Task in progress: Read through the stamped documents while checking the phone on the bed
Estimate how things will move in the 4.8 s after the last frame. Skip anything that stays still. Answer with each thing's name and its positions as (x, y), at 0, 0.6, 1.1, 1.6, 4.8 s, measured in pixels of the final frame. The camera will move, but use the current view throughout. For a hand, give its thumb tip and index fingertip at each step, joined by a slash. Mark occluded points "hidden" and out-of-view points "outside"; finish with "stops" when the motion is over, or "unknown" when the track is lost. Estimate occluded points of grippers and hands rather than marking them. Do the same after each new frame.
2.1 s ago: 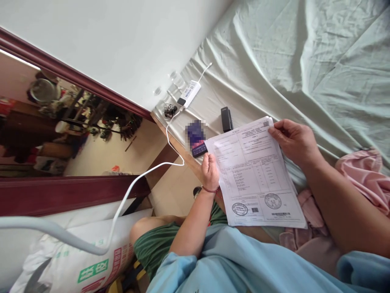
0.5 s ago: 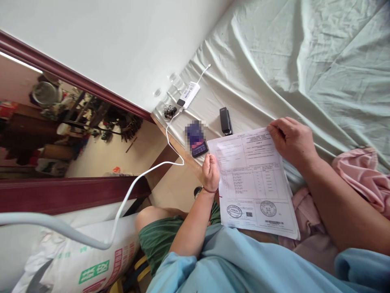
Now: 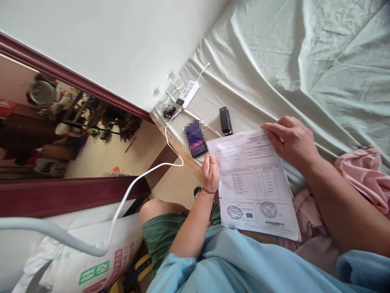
stack of stamped paper documents: (252, 182) (258, 176) (263, 178) (265, 175) (264, 156)
left hand: (211, 155)/(216, 158) (216, 149)/(218, 161) (218, 143)/(221, 147) unknown
right hand: (269, 129)/(261, 129) (273, 122)/(268, 123) (269, 126)/(276, 140) (274, 122)/(278, 137) (290, 124)/(290, 124)

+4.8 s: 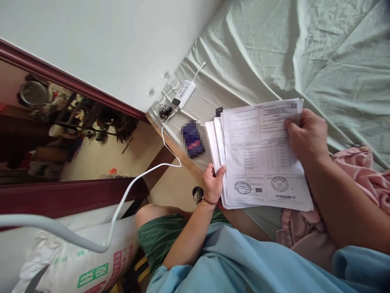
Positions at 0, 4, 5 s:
stack of stamped paper documents: (261, 155) (253, 158) (256, 157)
left hand: (224, 167)/(220, 171) (215, 165)/(217, 175) (213, 165)/(215, 176)

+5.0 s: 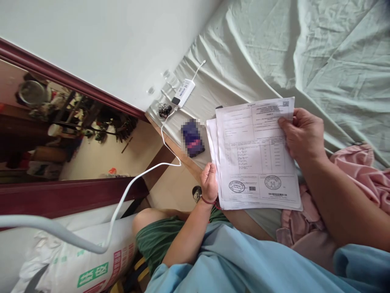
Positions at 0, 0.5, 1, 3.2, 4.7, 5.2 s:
stack of stamped paper documents: (256, 155) (253, 158) (253, 156) (251, 159) (248, 159) (253, 157)
left hand: (213, 164)/(215, 175) (213, 164)/(215, 175) (214, 164)/(217, 174) (214, 164)/(216, 175) (215, 167)/(218, 175) (216, 167)/(219, 165)

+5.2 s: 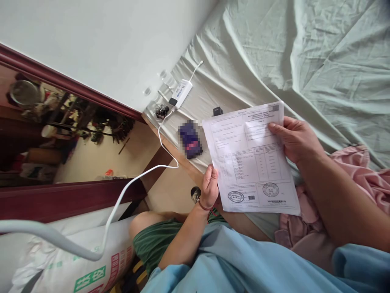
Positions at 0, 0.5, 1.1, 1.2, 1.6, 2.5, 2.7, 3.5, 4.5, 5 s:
stack of stamped paper documents: (251, 159) (256, 170) (268, 183) (269, 184) (259, 177) (257, 174) (258, 173) (261, 176) (264, 171) (259, 176)
right hand: (266, 125)/(266, 124) (268, 127)/(266, 118) (258, 134)/(243, 128) (258, 134)/(241, 127) (265, 126)/(261, 111) (266, 129)/(275, 139) (265, 126)/(277, 139) (271, 134)/(272, 141) (275, 129)/(280, 138) (261, 132)/(266, 140)

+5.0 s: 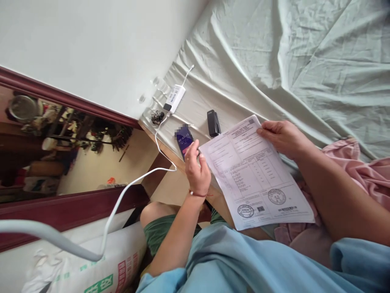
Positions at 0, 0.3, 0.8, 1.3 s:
stack of stamped paper documents: (255, 175) (251, 167) (245, 156) (244, 156)
left hand: (201, 155)/(199, 141) (192, 169)/(198, 160) (213, 172)/(216, 182) (211, 171)/(215, 175)
right hand: (254, 132)/(259, 139) (258, 125)/(259, 132) (267, 118)/(266, 124) (261, 128)/(265, 126)

